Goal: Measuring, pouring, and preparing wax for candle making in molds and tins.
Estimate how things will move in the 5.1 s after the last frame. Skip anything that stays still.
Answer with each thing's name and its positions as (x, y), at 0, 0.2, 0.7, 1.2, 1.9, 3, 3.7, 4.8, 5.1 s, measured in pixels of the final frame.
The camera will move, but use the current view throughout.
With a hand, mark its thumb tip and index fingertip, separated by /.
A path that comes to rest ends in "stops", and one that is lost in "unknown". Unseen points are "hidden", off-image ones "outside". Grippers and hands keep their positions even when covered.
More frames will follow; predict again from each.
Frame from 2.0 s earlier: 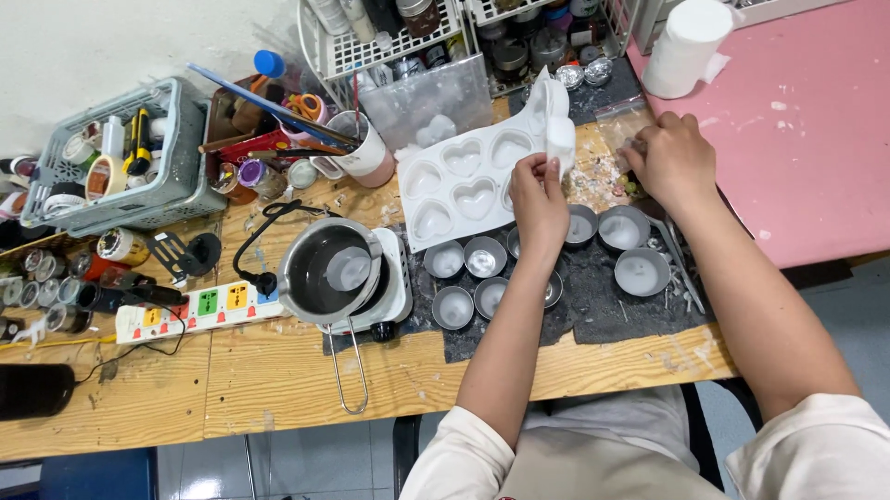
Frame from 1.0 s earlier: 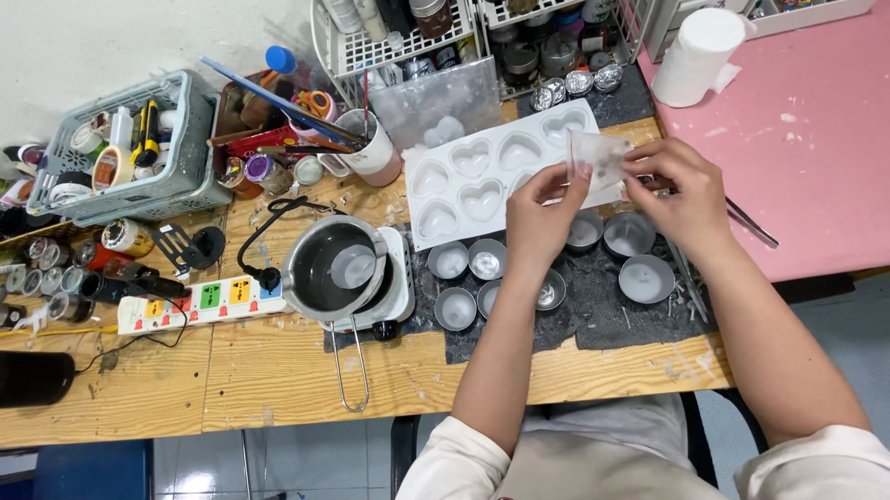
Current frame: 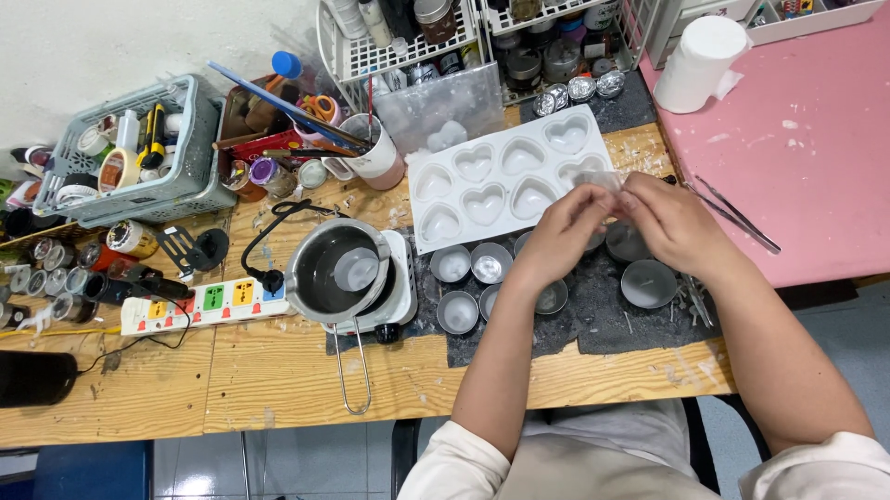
round metal candle tin: (648, 285) (648, 285) (648, 285) (648, 285) (648, 285) (648, 285) (648, 285) (594, 293) (596, 294)
left hand: (617, 212)/(617, 206) (607, 193)/(601, 195) (612, 207)/(597, 209) (639, 225)/(618, 153) (606, 213)/(608, 152) (624, 212)/(605, 159) stops
right hand: (623, 200)/(628, 206) (616, 208)/(620, 200) (637, 195)/(630, 201) (640, 186)/(641, 185) (625, 207)/(622, 191) (628, 197)/(634, 182) (648, 177)/(649, 167) (591, 321)/(616, 258) (618, 254)/(644, 194)

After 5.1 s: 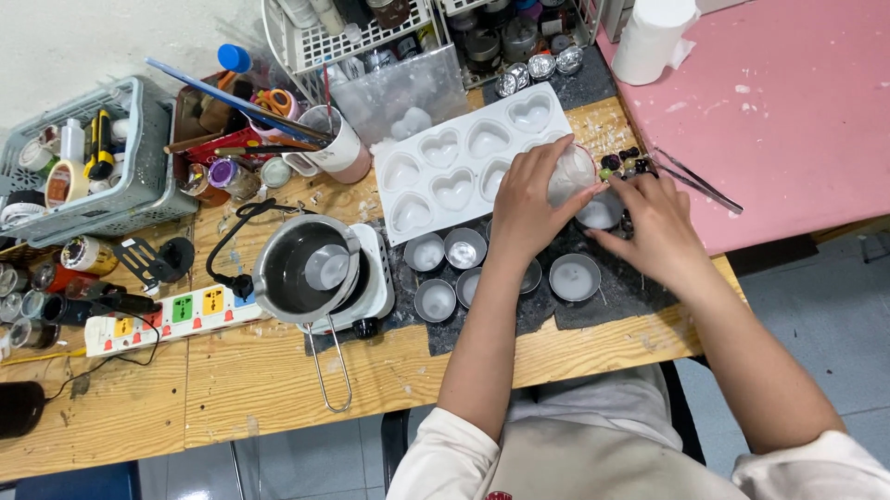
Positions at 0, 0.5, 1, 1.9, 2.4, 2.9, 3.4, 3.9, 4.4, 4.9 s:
metal spoon: (643, 221) (643, 221) (643, 221) (655, 185) (705, 162) (698, 157) (711, 155) stops
left hand: (599, 190)/(569, 136) (599, 190)/(568, 134) (608, 206)/(582, 141) (607, 202)/(580, 139) (604, 199)/(577, 137) (603, 198)/(576, 136) (605, 197)/(577, 137) (606, 198)/(576, 137) (608, 198)/(578, 137) (614, 202)/(584, 137)
right hand: (595, 234)/(616, 173) (617, 235)/(637, 194) (649, 201)/(658, 193) (661, 216)/(669, 206) (704, 177)/(713, 164) (672, 188)/(682, 174) (646, 255)/(655, 231) (680, 229)/(677, 216) (682, 247)/(677, 227) (676, 235)/(678, 217)

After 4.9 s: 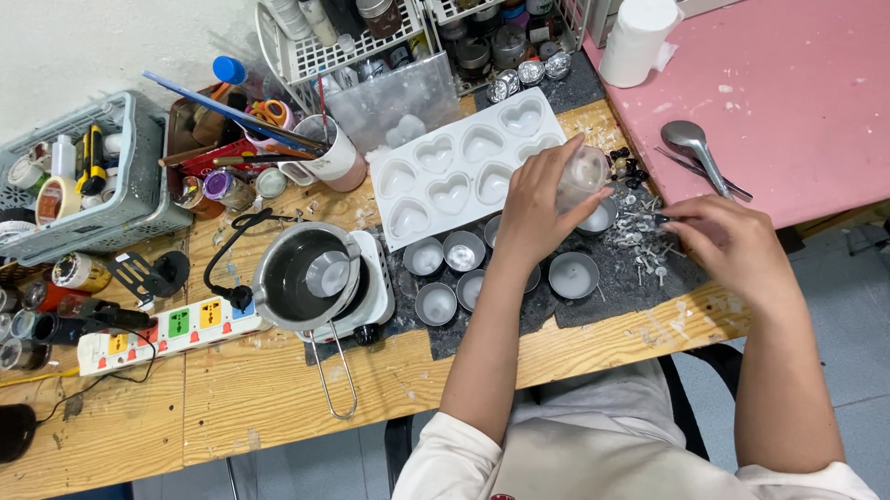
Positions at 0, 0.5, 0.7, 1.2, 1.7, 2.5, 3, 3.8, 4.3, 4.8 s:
small clear zip bag: (584, 176) (544, 170) (534, 174) (518, 190) stops
small metal wick tab with wick: (661, 218) (624, 207) (625, 205) (634, 206) (634, 206) (642, 212) (640, 211) (628, 206) (640, 217) (648, 217)
left hand: (610, 200)/(580, 137) (565, 176)/(543, 128) (524, 176)/(514, 126) (618, 211)/(623, 192) (619, 217)/(626, 201) (630, 224)/(649, 198) (631, 226)/(651, 194) (615, 205)/(631, 185) (630, 227)/(638, 209) (644, 230)/(650, 207)
right hand: (671, 232)/(673, 215) (640, 213)/(633, 194) (639, 214)/(631, 198) (643, 215)/(635, 197) (643, 215)/(636, 195) (643, 222)/(643, 203) (635, 222)/(630, 204) (642, 218)/(636, 204) (646, 214)/(645, 224) (658, 211)/(644, 217)

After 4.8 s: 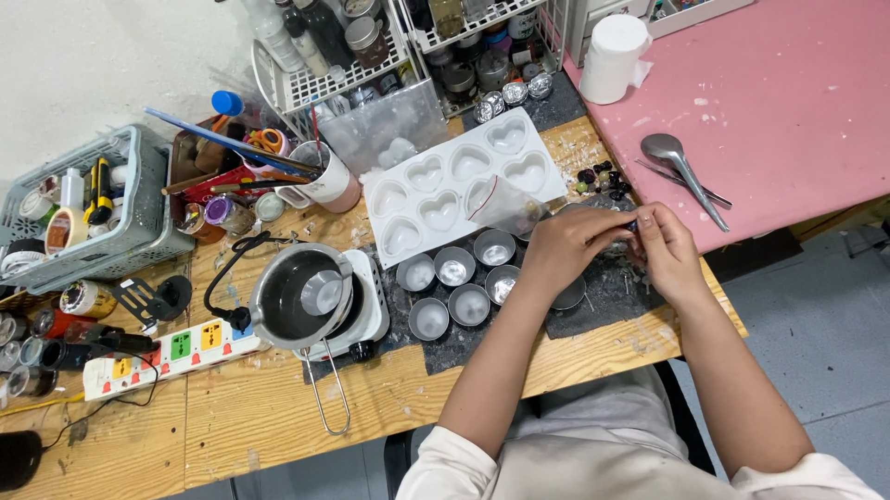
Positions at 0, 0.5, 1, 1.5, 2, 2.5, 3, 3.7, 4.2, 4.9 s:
left hand: (625, 237)/(630, 215) (623, 240)/(621, 223) (621, 239)/(622, 223) (610, 215)/(617, 238) (613, 228)/(607, 230) (605, 226)/(596, 230) (618, 237)/(608, 235) (622, 228)/(611, 228) (621, 218)/(616, 223) (635, 229)/(618, 230)
right hand: (642, 219)/(630, 225) (649, 219)/(630, 226) (645, 220)/(629, 228) (645, 220)/(637, 231) (637, 217)/(637, 208) (645, 227)/(636, 219) (621, 231)/(621, 227) (629, 225)/(627, 226) (636, 223)/(628, 231) (642, 219)/(633, 233)

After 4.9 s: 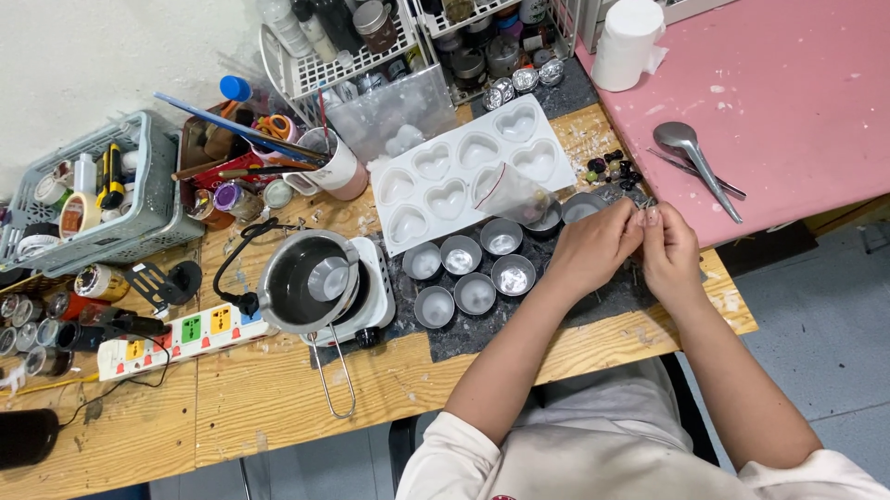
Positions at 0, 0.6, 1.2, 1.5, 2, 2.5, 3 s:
left hand: (642, 222)/(625, 224) (645, 219)/(630, 222) (645, 222)/(625, 226) (641, 222)/(625, 230) (621, 213)/(631, 231) (637, 216)/(629, 214) (634, 216)/(633, 216)

